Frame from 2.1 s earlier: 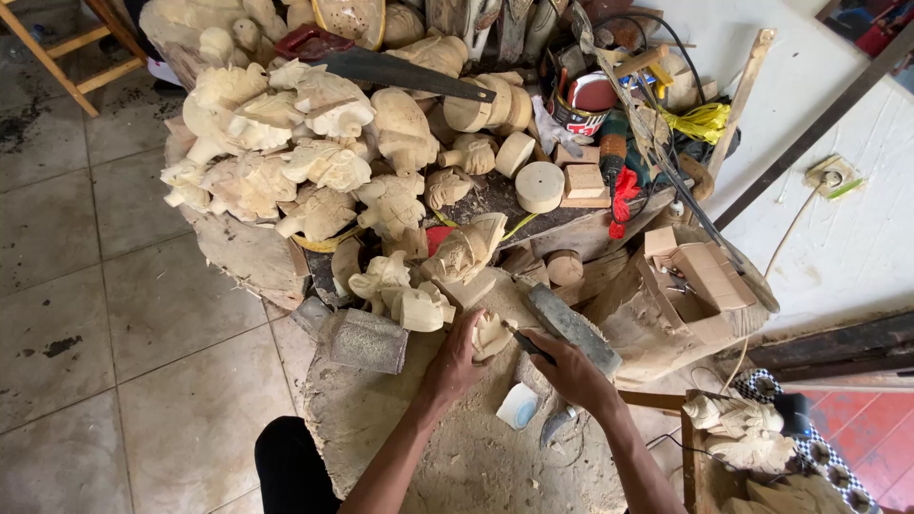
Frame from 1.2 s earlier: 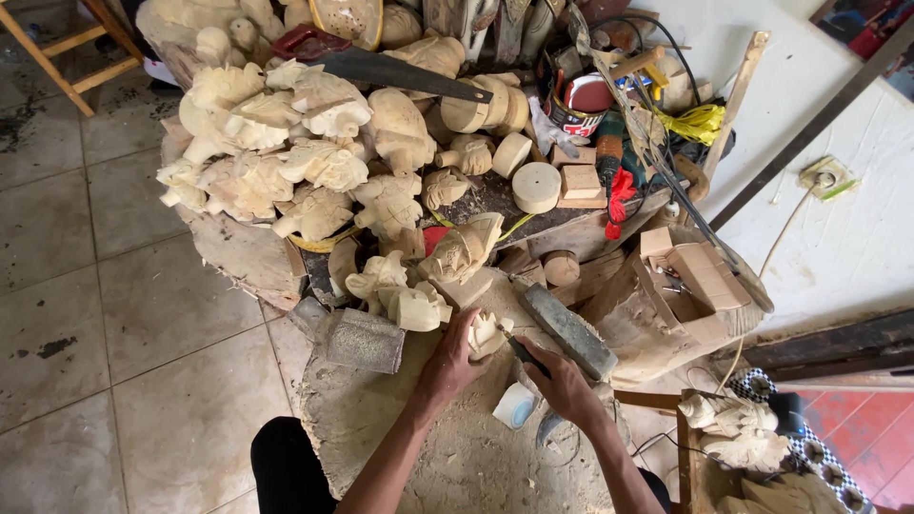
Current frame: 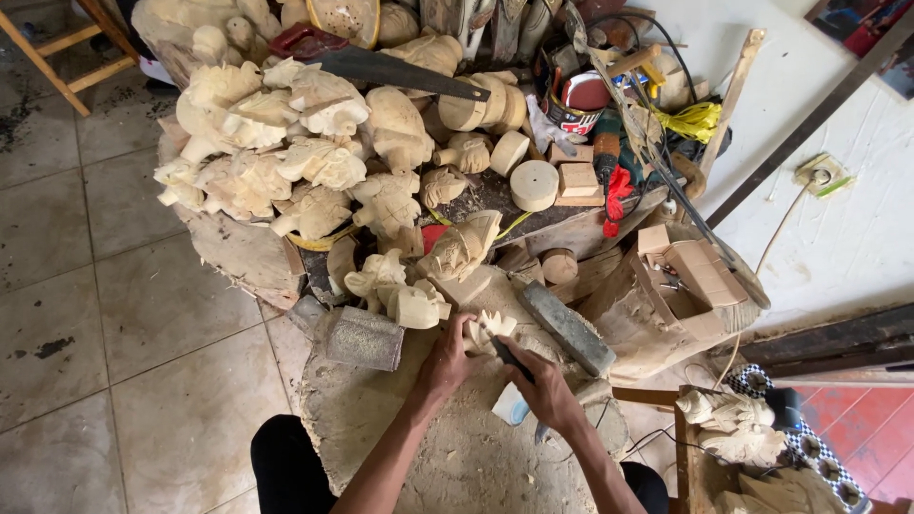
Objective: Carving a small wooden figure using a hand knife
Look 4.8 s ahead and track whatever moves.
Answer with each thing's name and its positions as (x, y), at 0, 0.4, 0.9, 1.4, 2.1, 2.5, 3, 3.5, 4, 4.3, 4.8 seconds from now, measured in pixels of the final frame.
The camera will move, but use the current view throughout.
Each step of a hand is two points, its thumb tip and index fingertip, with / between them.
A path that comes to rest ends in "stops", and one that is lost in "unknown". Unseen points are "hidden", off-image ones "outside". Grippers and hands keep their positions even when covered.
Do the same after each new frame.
dark-handled carving knife: (504, 351) (529, 339) (531, 343) (524, 340) (519, 336) (515, 338) (518, 337) (515, 339) (513, 340) (516, 334) (522, 338)
left hand: (498, 358)/(476, 322) (502, 346)/(476, 308) (491, 335)/(481, 308) (509, 333)/(481, 308) stops
right hand: (505, 368)/(502, 335) (536, 356)/(535, 320) (534, 357)/(536, 325) (527, 354)/(529, 323) (522, 350)/(522, 320) (519, 353)/(519, 322) (523, 352)/(522, 322) (519, 354)/(514, 324) (519, 356)/(513, 325) (522, 349)/(519, 319) (526, 351)/(523, 322)

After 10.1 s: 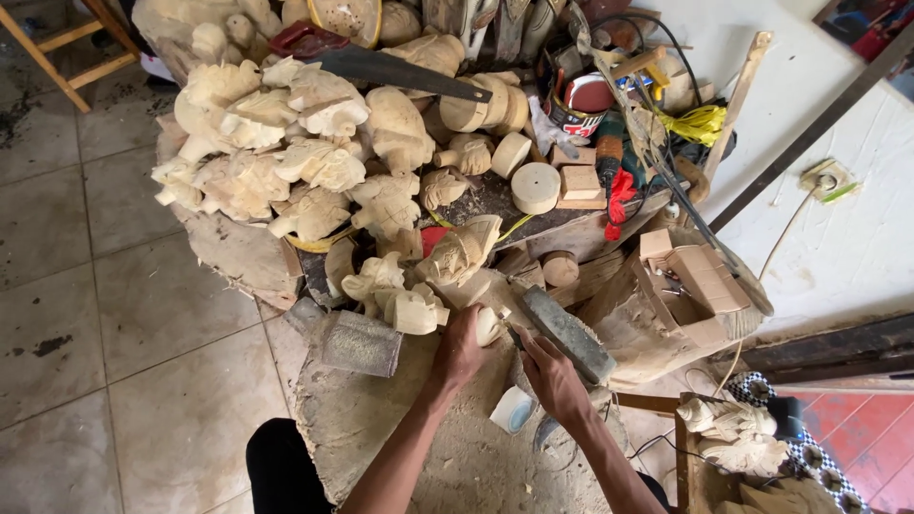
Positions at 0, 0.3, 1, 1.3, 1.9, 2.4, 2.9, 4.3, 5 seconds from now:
left hand: (505, 338)/(486, 307) (503, 341)/(483, 310) (502, 339)/(483, 310) (500, 344)/(483, 311) (506, 356)/(497, 318) (511, 357)/(498, 312) (511, 355)/(498, 318) (522, 355)/(500, 310) (518, 353)/(499, 314)
right hand: (523, 354)/(517, 323) (524, 353)/(519, 324) (524, 360)/(517, 329) (521, 361)/(512, 335) (540, 356)/(529, 328) (531, 362)/(523, 336) stops

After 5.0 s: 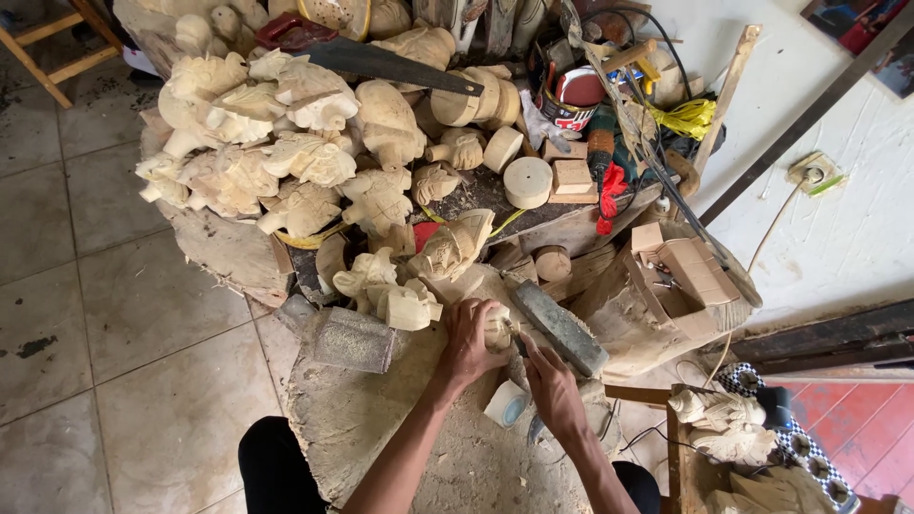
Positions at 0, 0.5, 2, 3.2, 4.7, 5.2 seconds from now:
small pale wooden figure: (497, 327) (493, 321) (487, 313) stops
dark-handled carving knife: (520, 346) (515, 341) (517, 324) stops
left hand: (515, 345)/(496, 306) (516, 340)/(488, 296) (498, 335)/(480, 292) (489, 326)/(478, 291) stops
right hand: (527, 361)/(525, 331) (524, 359)/(519, 331) (525, 337)/(516, 318) stops

